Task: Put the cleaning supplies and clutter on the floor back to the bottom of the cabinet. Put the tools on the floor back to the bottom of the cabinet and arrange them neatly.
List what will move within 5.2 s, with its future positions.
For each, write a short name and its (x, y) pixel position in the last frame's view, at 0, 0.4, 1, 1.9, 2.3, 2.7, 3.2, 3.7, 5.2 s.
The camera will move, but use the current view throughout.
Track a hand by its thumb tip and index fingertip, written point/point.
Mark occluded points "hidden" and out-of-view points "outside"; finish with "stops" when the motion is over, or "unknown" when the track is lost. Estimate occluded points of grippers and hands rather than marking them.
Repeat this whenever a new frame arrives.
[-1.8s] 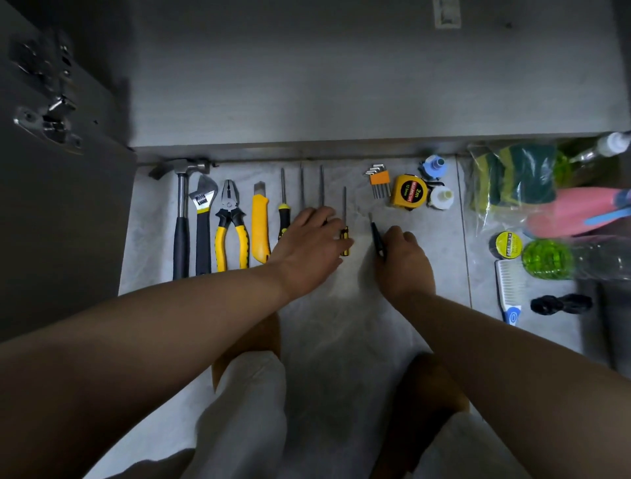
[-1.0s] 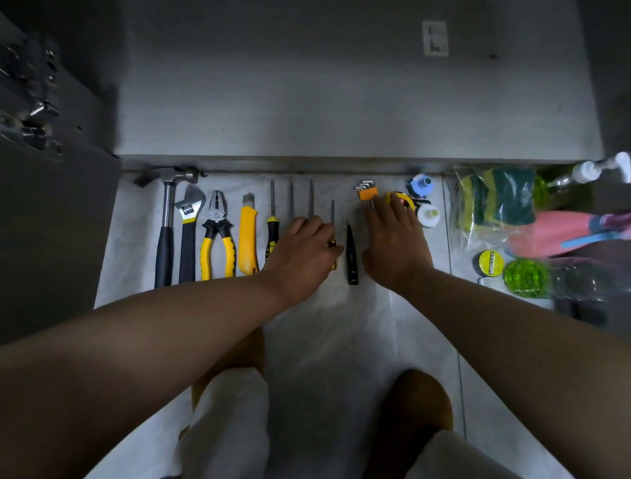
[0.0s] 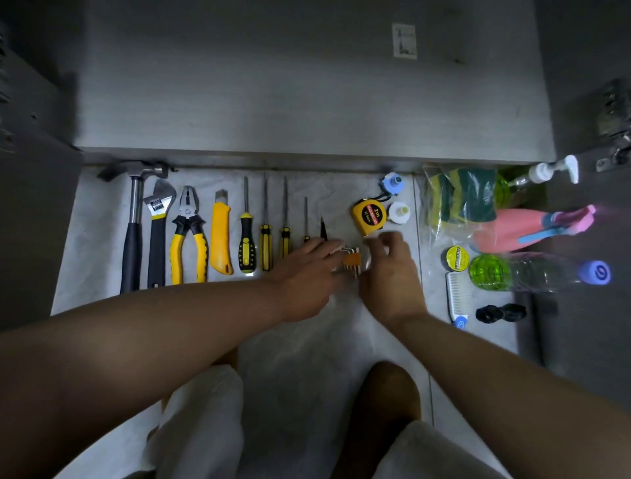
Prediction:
claw hammer with black handle: (134, 223) (134, 223) (134, 223) (135, 221) (123, 232) (193, 229) (244, 244) (238, 248) hidden
yellow tape measure: (370, 214) (359, 202) stops
left hand: (324, 288)/(348, 270) (334, 287)/(357, 263) (341, 288)/(359, 258) (138, 269)/(120, 258) (132, 289)/(122, 272) (183, 281)/(184, 268) (147, 264)/(141, 254) (150, 269)/(143, 259) unknown
right hand: (366, 277)/(367, 247) (356, 249)/(360, 201) (398, 254)/(393, 231) (245, 287)/(234, 279) (235, 282)/(223, 277) (187, 268)/(195, 248) (239, 252)/(241, 257) (234, 264)/(236, 263) unknown

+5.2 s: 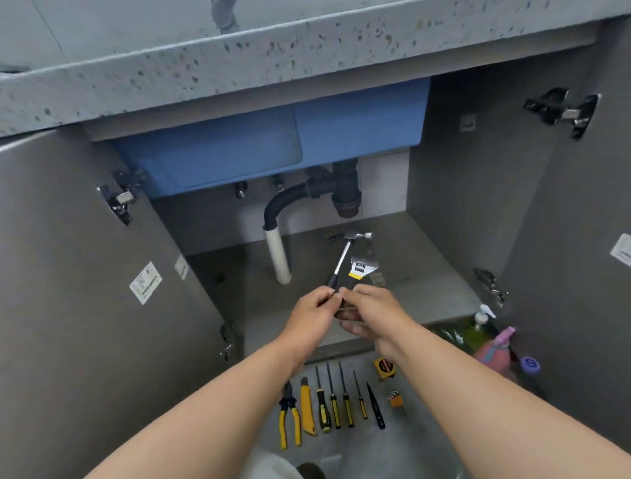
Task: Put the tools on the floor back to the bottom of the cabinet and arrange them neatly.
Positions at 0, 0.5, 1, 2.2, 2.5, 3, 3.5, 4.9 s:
claw hammer with black handle: (339, 266) (271, 303) (255, 311) (247, 306) (247, 306) (245, 316) stops
adjustable wrench: (355, 278) (330, 299) (324, 316) (335, 335) (335, 335) (302, 320) (263, 307) (259, 315)
left hand: (339, 292)/(345, 308) (265, 323)/(259, 322) (258, 323)/(256, 323) (248, 317)/(244, 301) (253, 320)/(243, 305) (305, 320)/(309, 319) (267, 316)/(266, 310) (298, 414)/(280, 402)
right hand: (339, 290)/(347, 301) (336, 302)/(329, 305) (322, 319)/(320, 325) (333, 338)/(333, 345) (334, 339)/(332, 345) (302, 337)/(299, 321) (326, 341)/(316, 336) (328, 380)/(318, 383)

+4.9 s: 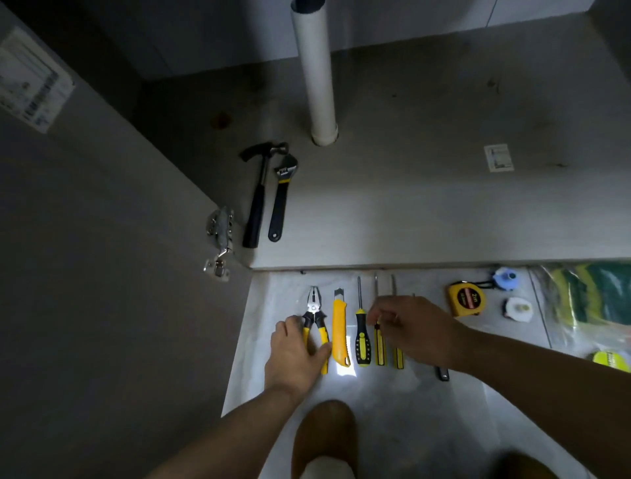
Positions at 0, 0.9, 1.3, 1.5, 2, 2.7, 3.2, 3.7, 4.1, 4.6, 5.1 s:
yellow-handled pliers: (314, 322) (300, 318) (313, 284) (303, 212) (313, 195) (306, 191) stops
yellow utility knife: (340, 328) (338, 313) (374, 320) (374, 259) (348, 211) (337, 200) (335, 194) stops
screwdriver with thick black and yellow grip: (361, 321) (361, 321) (361, 321) (361, 321) (361, 321) (361, 321) (361, 321) (362, 317) (354, 327) (372, 247) (367, 189)
long yellow striped screwdriver: (378, 324) (378, 324) (378, 324) (378, 324) (378, 324) (378, 324) (378, 324) (378, 324) (373, 326) (400, 319) (403, 202)
left hand: (329, 341)/(305, 319) (319, 351)/(292, 321) (336, 320)/(303, 281) (325, 244)/(292, 212) (323, 218)/(295, 195) (316, 225)/(305, 218) (328, 262)/(325, 249) (367, 344)/(355, 328) (355, 354)/(344, 345) (390, 291)/(380, 270) (372, 212)/(361, 220)
right hand: (384, 323)/(368, 326) (330, 346)/(324, 328) (371, 328)/(363, 320) (371, 280)/(363, 268) (348, 240)/(336, 212) (339, 222)/(340, 191) (367, 259)/(363, 240) (377, 346)/(384, 335) (373, 352)/(378, 357) (406, 337)/(416, 348) (401, 228)/(409, 234)

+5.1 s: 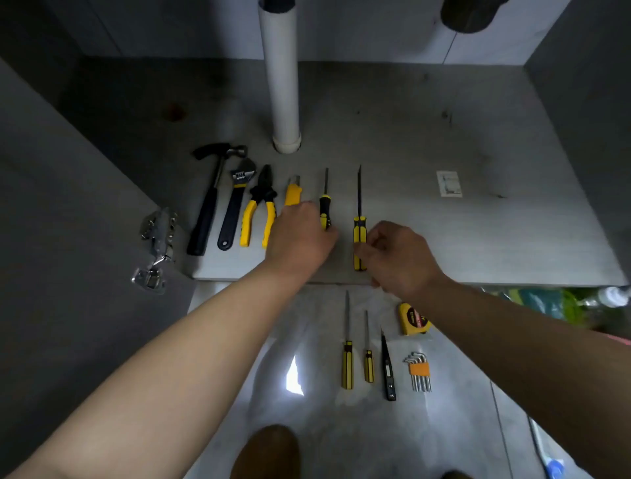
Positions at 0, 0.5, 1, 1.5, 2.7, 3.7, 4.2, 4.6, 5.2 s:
long yellow striped screwdriver: (360, 219) (351, 210) (337, 206) (343, 198) stops
long yellow striped screwdriver: (348, 342) (348, 342) (348, 342) (348, 342) (339, 351) (364, 207) (363, 206) stops
small yellow screwdriver: (368, 349) (368, 349) (368, 349) (368, 349) (363, 355) (421, 212) (400, 215) stops
left hand: (329, 227)/(317, 234) (326, 233)/(337, 207) (311, 236)/(321, 204) (318, 241)/(311, 207) (339, 398)/(345, 372) (376, 247)/(376, 225) (370, 245)/(376, 205) (368, 245)/(367, 211) (369, 253)/(367, 219)
right hand: (357, 245)/(364, 252) (353, 233)/(363, 229) (337, 225)/(347, 221) (341, 229)/(350, 225) (366, 370)/(370, 373) (396, 235)/(401, 236) (390, 238)/(397, 231) (383, 239)/(391, 232) (400, 241)/(406, 247)

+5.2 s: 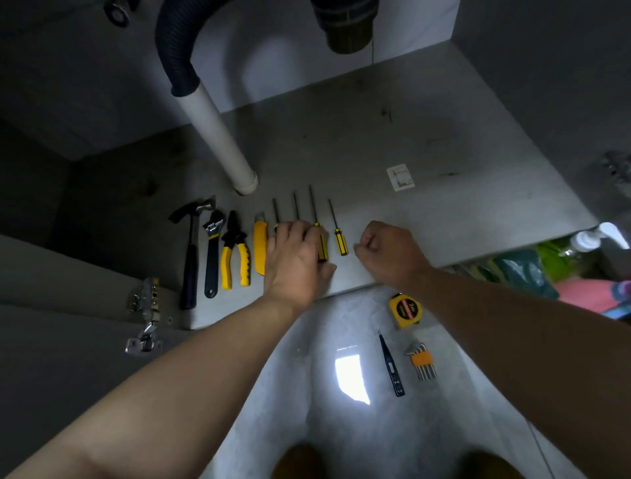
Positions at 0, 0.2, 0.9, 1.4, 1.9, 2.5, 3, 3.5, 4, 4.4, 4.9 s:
black voltage tester pen: (390, 364) (390, 364) (384, 368) (364, 373) (357, 379) (316, 239) (317, 174) (338, 167) (349, 177) stops
hex key set in orange holder: (421, 359) (421, 359) (416, 365) (411, 369) (392, 341) (362, 233) stops
left hand: (333, 266)/(323, 235) (368, 317)/(368, 300) (391, 397)/(395, 354) (368, 381)/(370, 369) (362, 381)/(363, 371) (310, 237)/(310, 232) (319, 176)/(313, 170) (341, 166)/(334, 161) (359, 202)/(363, 191) (405, 325)/(433, 301) (383, 328)/(413, 299)
right hand: (358, 247)/(365, 251) (389, 290)/(401, 305) (417, 368)/(416, 336) (414, 374)/(418, 347) (392, 351)/(396, 352) (365, 249)/(368, 236) (366, 234)/(373, 229) (374, 229)/(374, 226) (411, 251)/(413, 254) (457, 321)/(446, 282) (444, 321)/(451, 291)

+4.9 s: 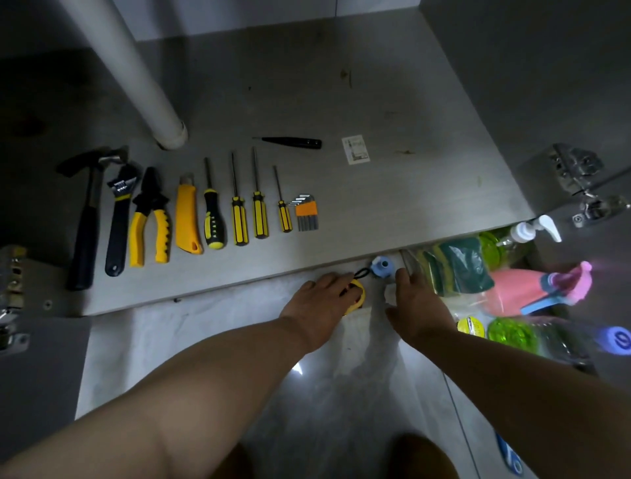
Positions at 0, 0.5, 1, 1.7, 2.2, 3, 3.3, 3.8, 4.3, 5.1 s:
yellow tape measure: (352, 294) (358, 335) (304, 153) (306, 164) stops
white plastic fitting: (391, 294) (388, 309) (352, 257) (367, 200) (352, 188) (344, 166) stops
blue plastic fitting: (383, 267) (383, 267) (383, 267) (383, 267) (383, 267) (363, 296) (334, 275) (336, 199) (342, 201) (342, 201)
left hand: (326, 314)/(359, 284) (353, 355)/(365, 313) (316, 170)/(304, 136) (354, 225)/(371, 178) (359, 202)/(355, 179) (289, 157)/(292, 145) (295, 199)/(282, 177) (293, 215)/(276, 179) (298, 192)/(288, 163) (486, 390)/(488, 384)
right hand: (388, 307)/(397, 277) (388, 314)/(390, 285) (356, 256)/(351, 250) (366, 193)/(372, 191) (390, 291)/(385, 286) (364, 298)/(363, 290) (334, 267)/(338, 262) (339, 194)/(339, 186) (379, 216)/(378, 193) (518, 465)/(526, 444)

